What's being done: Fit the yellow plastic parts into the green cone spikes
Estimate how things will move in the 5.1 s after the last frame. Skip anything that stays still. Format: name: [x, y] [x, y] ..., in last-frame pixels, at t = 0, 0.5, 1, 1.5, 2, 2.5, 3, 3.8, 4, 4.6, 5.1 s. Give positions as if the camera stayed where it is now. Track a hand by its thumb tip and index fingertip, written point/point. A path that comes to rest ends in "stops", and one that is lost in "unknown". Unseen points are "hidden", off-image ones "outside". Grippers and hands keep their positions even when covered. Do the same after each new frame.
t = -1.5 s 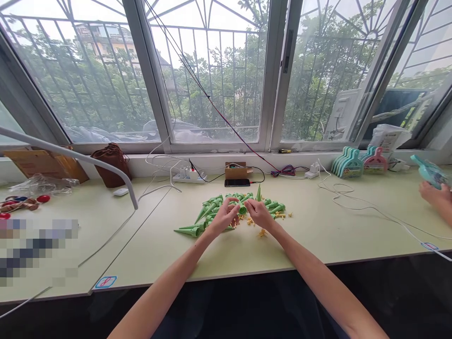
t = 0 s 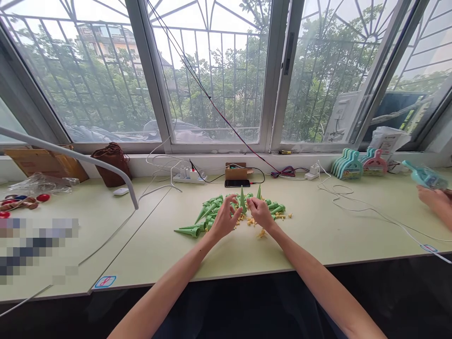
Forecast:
green plastic cone spike: [242, 200] [237, 206] [239, 207] [244, 215] [242, 211] [240, 208] [239, 205] [238, 208] [238, 208] [240, 209] [240, 204]
left hand: [242, 208]/[238, 198] [235, 200]/[238, 206] [238, 205]/[238, 206] [245, 212]/[239, 202] [244, 213]/[238, 201] [244, 212]/[238, 201] [239, 204]/[238, 202] [238, 200]/[237, 204] [238, 201]/[237, 204] [240, 203]/[236, 202] [242, 209]/[237, 201]

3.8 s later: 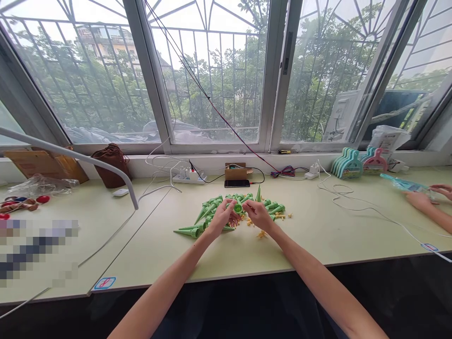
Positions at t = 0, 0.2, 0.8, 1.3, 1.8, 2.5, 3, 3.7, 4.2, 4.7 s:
left hand: [238, 201]/[237, 204] [238, 201]/[237, 204] [239, 203]/[236, 202] [242, 209]/[237, 201] [244, 213]/[238, 199] [242, 208]/[237, 204] [239, 201]/[236, 205] [240, 202]/[237, 207] [243, 208]/[238, 206] [245, 214]/[239, 203]

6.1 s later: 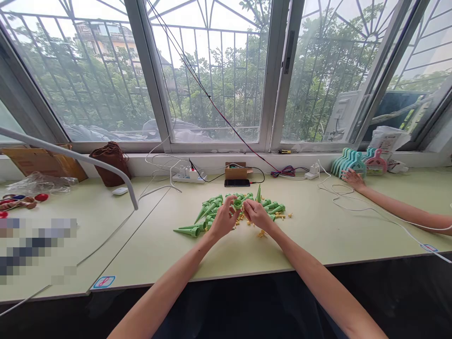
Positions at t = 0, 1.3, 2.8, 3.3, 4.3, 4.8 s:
left hand: [240, 210]/[238, 200] [234, 198]/[234, 202] [240, 207]/[238, 203] [242, 210]/[238, 200] [241, 208]/[237, 200] [241, 205]/[237, 201]

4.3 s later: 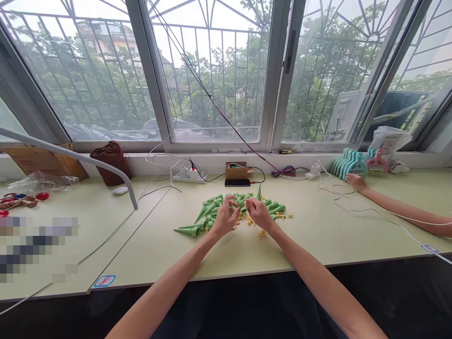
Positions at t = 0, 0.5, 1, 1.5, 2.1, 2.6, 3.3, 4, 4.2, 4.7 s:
green plastic cone spike: [240, 204] [242, 209] [244, 214] [242, 210] [242, 205] [240, 204] [240, 207] [240, 208] [240, 209] [238, 205]
left hand: [241, 208]/[237, 199] [241, 204]/[238, 201] [243, 208]/[238, 203] [243, 211]/[241, 202] [242, 211]/[244, 202] [239, 202]/[238, 202] [244, 211]/[241, 204] [244, 215]/[242, 203] [243, 217]/[243, 205] [240, 211]/[241, 198]

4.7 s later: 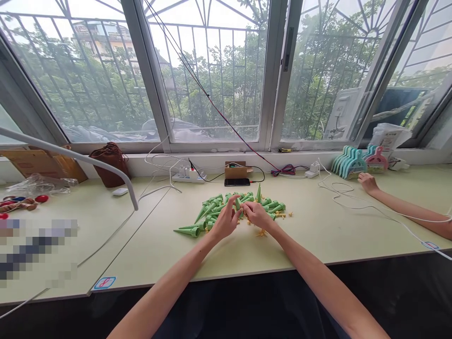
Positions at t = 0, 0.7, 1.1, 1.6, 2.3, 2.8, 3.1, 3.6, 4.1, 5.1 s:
green plastic cone spike: [238, 204] [235, 203] [239, 202] [239, 215] [237, 215] [238, 218] [238, 210] [234, 207] stops
left hand: [240, 210]/[241, 198] [234, 200]/[233, 201] [239, 205]/[235, 203] stops

